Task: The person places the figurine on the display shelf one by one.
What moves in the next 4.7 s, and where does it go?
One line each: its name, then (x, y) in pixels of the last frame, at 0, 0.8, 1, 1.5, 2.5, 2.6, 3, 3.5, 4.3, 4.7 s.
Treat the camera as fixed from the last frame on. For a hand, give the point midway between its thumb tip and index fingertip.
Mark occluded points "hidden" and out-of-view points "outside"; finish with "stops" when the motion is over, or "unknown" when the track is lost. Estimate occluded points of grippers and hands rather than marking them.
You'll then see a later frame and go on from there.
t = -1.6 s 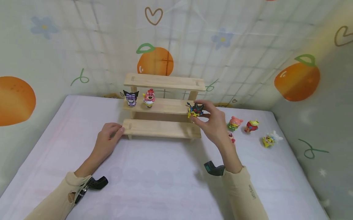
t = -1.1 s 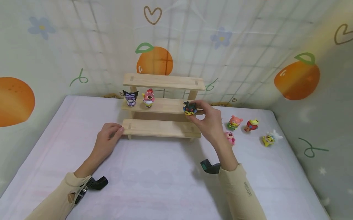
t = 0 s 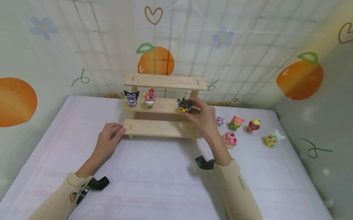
yellow Pikachu figurine with black hood: (184, 106) (173, 101) (172, 101) stops
right hand: (194, 108) (184, 104) (182, 103) (180, 103) (197, 107) (198, 108) (210, 111) (222, 118) (239, 132) (238, 133)

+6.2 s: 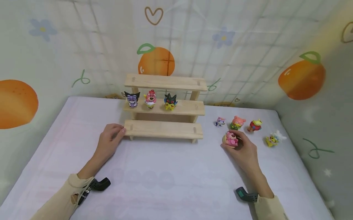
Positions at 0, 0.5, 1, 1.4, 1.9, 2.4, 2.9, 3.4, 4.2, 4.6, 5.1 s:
pink bear figurine on round cream base: (231, 140) (230, 140) (230, 141) (230, 140) (231, 140) (230, 137) (226, 133) (218, 126) (209, 119) (205, 116) (198, 111)
right hand: (236, 136) (234, 136) (237, 137) (237, 137) (238, 137) (237, 133) (233, 130) (224, 124) (216, 118) (211, 113) (205, 110)

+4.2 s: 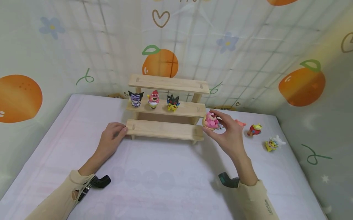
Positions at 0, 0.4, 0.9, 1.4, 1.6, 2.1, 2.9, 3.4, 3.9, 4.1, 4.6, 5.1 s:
pink bear figurine on round cream base: (211, 121) (206, 117) (199, 113) (196, 111) (196, 109) (194, 106) stops
right hand: (217, 120) (212, 115) (207, 112) (204, 109) (204, 108) (202, 105) (202, 104) (216, 113) (232, 121) (242, 123) (258, 126) (279, 130)

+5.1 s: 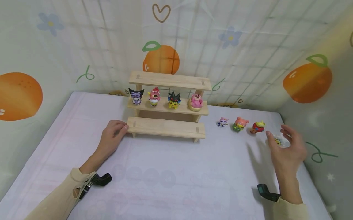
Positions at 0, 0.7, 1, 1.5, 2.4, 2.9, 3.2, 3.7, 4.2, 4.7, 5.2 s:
yellow Pikachu figurine with white hood: (279, 141) (279, 141) (277, 141) (278, 141) (278, 140) (281, 141) (280, 138) (272, 133) (251, 133) (236, 136) (230, 138)
right hand: (282, 128) (292, 137) (288, 138) (288, 139) (286, 140) (287, 140) (286, 137) (279, 133) (258, 133) (245, 136) (238, 139)

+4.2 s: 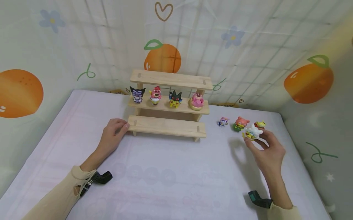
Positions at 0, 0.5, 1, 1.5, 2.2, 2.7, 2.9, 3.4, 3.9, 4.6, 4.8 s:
yellow Pikachu figurine with white hood: (252, 133) (237, 135) (231, 138) (227, 138) (217, 133) (201, 130) (198, 129) (189, 127) (179, 126) (166, 125) (164, 125)
right hand: (259, 133) (245, 136) (239, 138) (235, 138) (225, 134) (211, 129) (207, 129) (199, 128) (189, 128) (178, 127) (176, 127)

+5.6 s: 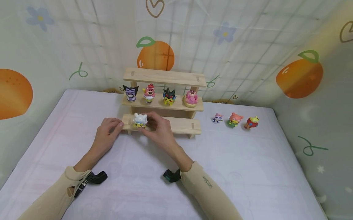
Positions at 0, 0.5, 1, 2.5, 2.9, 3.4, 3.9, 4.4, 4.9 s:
yellow Pikachu figurine with white hood: (140, 120) (132, 119) (129, 119) stops
right hand: (153, 122) (147, 120) (143, 120) (170, 125) (186, 126) (203, 125) (232, 119) (269, 115) (260, 121)

